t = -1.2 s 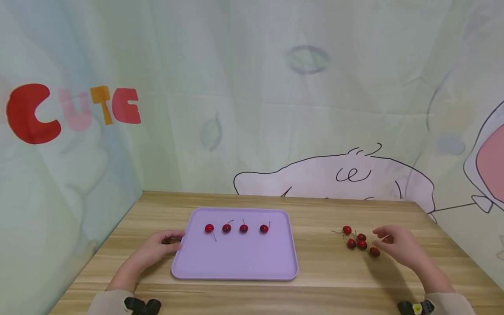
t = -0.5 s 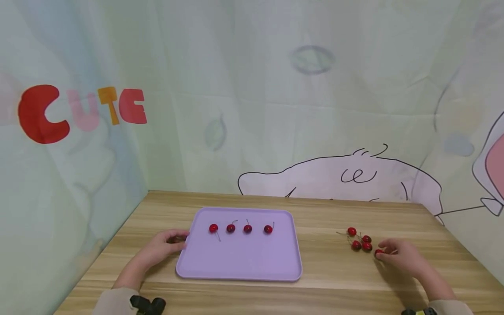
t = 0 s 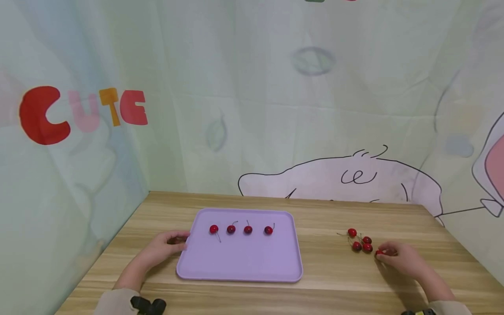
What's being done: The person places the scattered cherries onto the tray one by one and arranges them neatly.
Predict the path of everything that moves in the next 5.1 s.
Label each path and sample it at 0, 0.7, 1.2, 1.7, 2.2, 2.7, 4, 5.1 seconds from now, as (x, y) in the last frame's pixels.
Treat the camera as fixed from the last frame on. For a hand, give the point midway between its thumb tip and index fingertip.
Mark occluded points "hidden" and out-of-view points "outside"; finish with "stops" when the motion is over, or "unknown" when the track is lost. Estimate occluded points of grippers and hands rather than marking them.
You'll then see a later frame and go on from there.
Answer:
red cherry: (380, 255) (379, 242) (354, 230) (316, 224) (283, 223) (257, 229) (212, 253) (211, 256)
right hand: (366, 250) (363, 241) (339, 232) (302, 224) (270, 224) (244, 230) (202, 253) (200, 257)

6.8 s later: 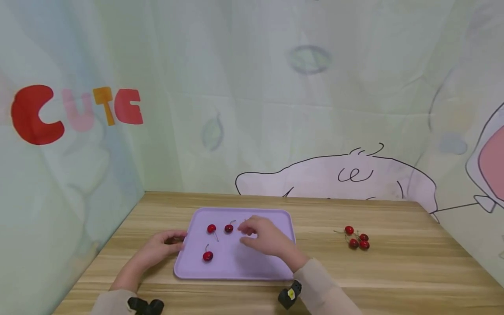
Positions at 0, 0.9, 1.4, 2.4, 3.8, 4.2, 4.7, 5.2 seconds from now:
red cherry: (364, 245) (364, 245) (364, 245) (365, 244) (364, 240) (363, 233) (352, 222) (319, 215)
right hand: (231, 234) (308, 220) (345, 223) (352, 239) (351, 238) (350, 231) (338, 222) (307, 214)

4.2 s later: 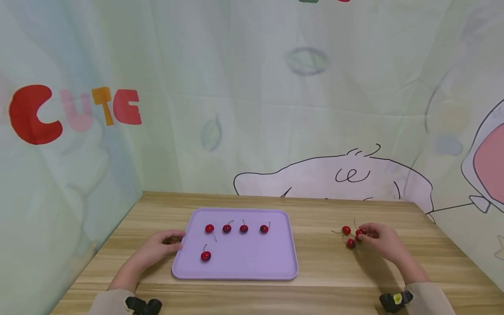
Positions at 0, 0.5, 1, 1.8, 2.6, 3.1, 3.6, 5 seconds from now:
red cherry: (360, 233) (349, 222) (316, 215) (259, 223) (233, 237) (229, 245) (228, 249) (228, 250)
right hand: (347, 231) (335, 222) (304, 214) (248, 223) (222, 238) (218, 246) stops

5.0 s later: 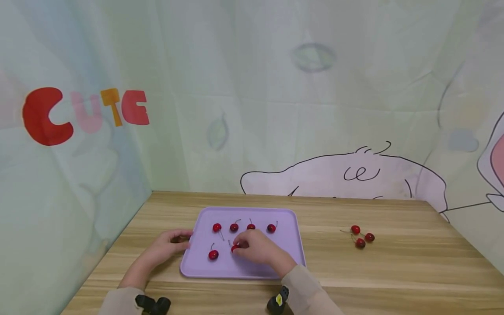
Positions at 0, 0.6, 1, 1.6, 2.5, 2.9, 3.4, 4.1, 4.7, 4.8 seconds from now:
red cherry: (369, 237) (369, 237) (369, 237) (369, 237) (369, 237) (369, 237) (369, 237) (370, 237) (372, 230) (372, 227)
right hand: (225, 248) (232, 240) (252, 226) (306, 212) (356, 221) (360, 226) (357, 230) (356, 234) (359, 227) (358, 226)

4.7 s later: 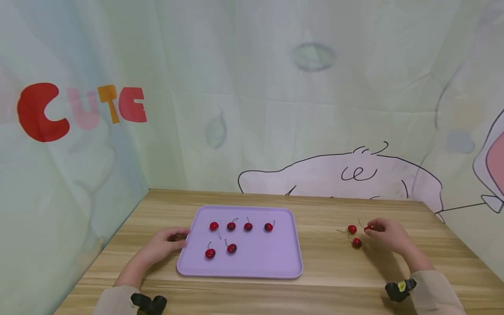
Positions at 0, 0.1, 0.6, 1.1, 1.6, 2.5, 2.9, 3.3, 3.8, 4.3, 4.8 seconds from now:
red cherry: (369, 229) (369, 227) (356, 217) (329, 213) (305, 213) (277, 225) (266, 232) (259, 238) (255, 244) stops
right hand: (355, 227) (355, 225) (341, 218) (316, 212) (292, 213) (265, 225) (254, 232) (247, 238) (243, 243) stops

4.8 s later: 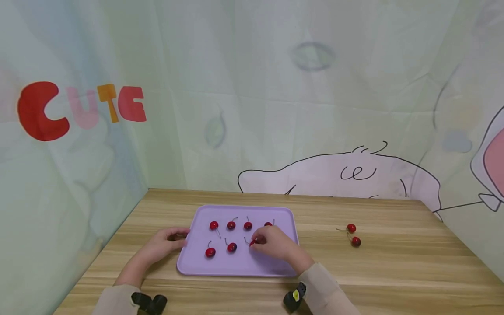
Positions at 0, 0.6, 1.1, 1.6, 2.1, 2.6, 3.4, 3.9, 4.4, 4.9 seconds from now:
red cherry: (355, 242) (355, 242) (355, 242) (355, 242) (355, 242) (355, 242) (356, 241) (356, 240) (354, 234) (336, 224)
right hand: (242, 244) (245, 240) (265, 224) (302, 215) (331, 222) (341, 231) (342, 238) (342, 239) (338, 235) (322, 226)

